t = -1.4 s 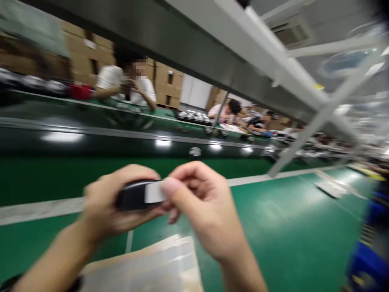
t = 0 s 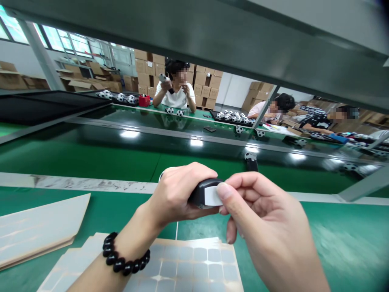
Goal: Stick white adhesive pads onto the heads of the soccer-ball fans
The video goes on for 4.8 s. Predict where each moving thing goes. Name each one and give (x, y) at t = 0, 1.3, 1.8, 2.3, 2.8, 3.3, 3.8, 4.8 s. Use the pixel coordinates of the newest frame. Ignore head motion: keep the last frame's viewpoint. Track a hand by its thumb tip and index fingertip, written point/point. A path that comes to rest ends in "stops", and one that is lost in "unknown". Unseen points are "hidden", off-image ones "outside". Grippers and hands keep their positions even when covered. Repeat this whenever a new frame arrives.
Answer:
soccer-ball fan with black handle: (204, 194) (193, 203) (194, 205) (203, 205) (217, 163) stops
soccer-ball fan with black handle: hidden (272, 209) (272, 209) (272, 209) (272, 209) (234, 217) (203, 184) (218, 207)
white adhesive pad: (213, 195) (196, 209) (196, 210) (204, 209) hidden hidden hidden hidden
left hand: (233, 211)/(216, 183) (227, 267)/(197, 163) unknown
right hand: (218, 181)/(221, 199) (209, 188)/(181, 180) (182, 226)/(173, 191) (183, 222)/(181, 194) (227, 189)/(234, 174) (245, 224)/(232, 207) (228, 287)/outside (246, 215)/(252, 230)

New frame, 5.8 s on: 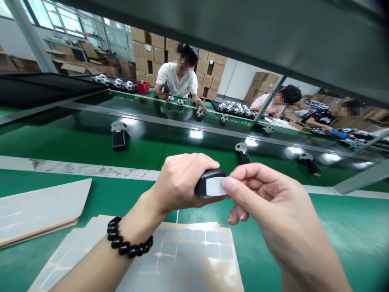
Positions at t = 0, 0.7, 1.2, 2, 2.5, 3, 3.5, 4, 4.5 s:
soccer-ball fan with black handle: (208, 183) (208, 184) (195, 188) (216, 149) stops
soccer-ball fan with black handle: (119, 135) (119, 135) (119, 135) (119, 135) (186, 148) (229, 171) (214, 174) (218, 187) (217, 192)
white adhesive pad: (215, 187) (216, 186) (203, 194) hidden hidden hidden hidden hidden hidden
white adhesive pad: hidden hidden hidden hidden hidden hidden (225, 245) (259, 213) (236, 197)
left hand: (233, 187)/(217, 175) (235, 196)/(218, 175) (230, 219)/(213, 155) (171, 155)/(171, 146) (163, 146)/(160, 137) (202, 134)/(198, 142) (225, 174)/(213, 159) (243, 211)/(235, 177) (240, 208)/(239, 184)
right hand: (220, 180)/(226, 189) (239, 169)/(232, 185) (209, 184)/(186, 171) (213, 169)/(215, 160) (234, 254)/(230, 248) (231, 251)/(227, 247) (237, 253)/(225, 262) (260, 208)/(263, 207) (237, 187)/(240, 201)

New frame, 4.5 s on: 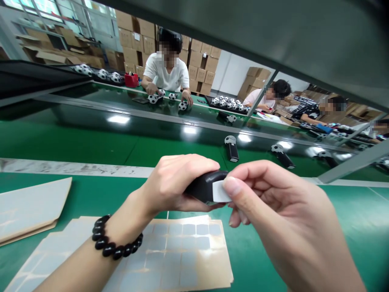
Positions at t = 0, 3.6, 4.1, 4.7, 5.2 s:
soccer-ball fan with black handle: (207, 187) (186, 198) (202, 185) (208, 178) (201, 192)
white adhesive pad: (221, 191) (186, 205) (206, 185) (213, 173) (219, 162)
left hand: (227, 203)/(225, 178) (194, 204)/(195, 155) (228, 221)/(223, 154) (229, 198)/(221, 154) (236, 177)/(226, 163)
right hand: (223, 181)/(225, 196) (189, 210)/(161, 185) (211, 164)/(190, 192) (218, 157)/(230, 204) (226, 153)/(235, 197)

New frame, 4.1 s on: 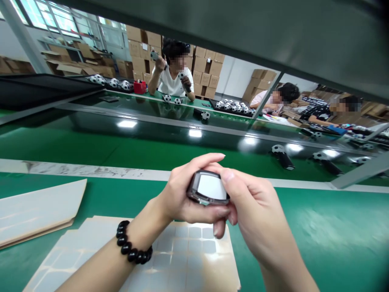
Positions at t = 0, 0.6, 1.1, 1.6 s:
soccer-ball fan with black handle: (208, 188) (214, 181) (208, 195) (208, 156)
white adhesive pad: (211, 187) (218, 176) (224, 165) (218, 157)
left hand: (233, 222)/(228, 157) (235, 200)/(226, 158) (241, 180)/(231, 166) (200, 166)/(191, 138)
right hand: (217, 167)/(197, 194) (223, 161)/(235, 207) (231, 156)/(241, 200) (208, 165)/(211, 155)

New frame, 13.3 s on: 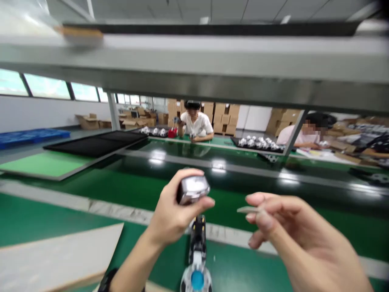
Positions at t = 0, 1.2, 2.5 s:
soccer-ball fan with black handle: (193, 189) (208, 227) (202, 227)
white adhesive pad: (249, 210) (216, 228) (203, 231)
left hand: (213, 202)/(201, 180) (232, 241)/(222, 216) (223, 284)/(199, 190)
right hand: (249, 204)/(252, 219) (215, 221)/(220, 238) (197, 238)/(187, 209)

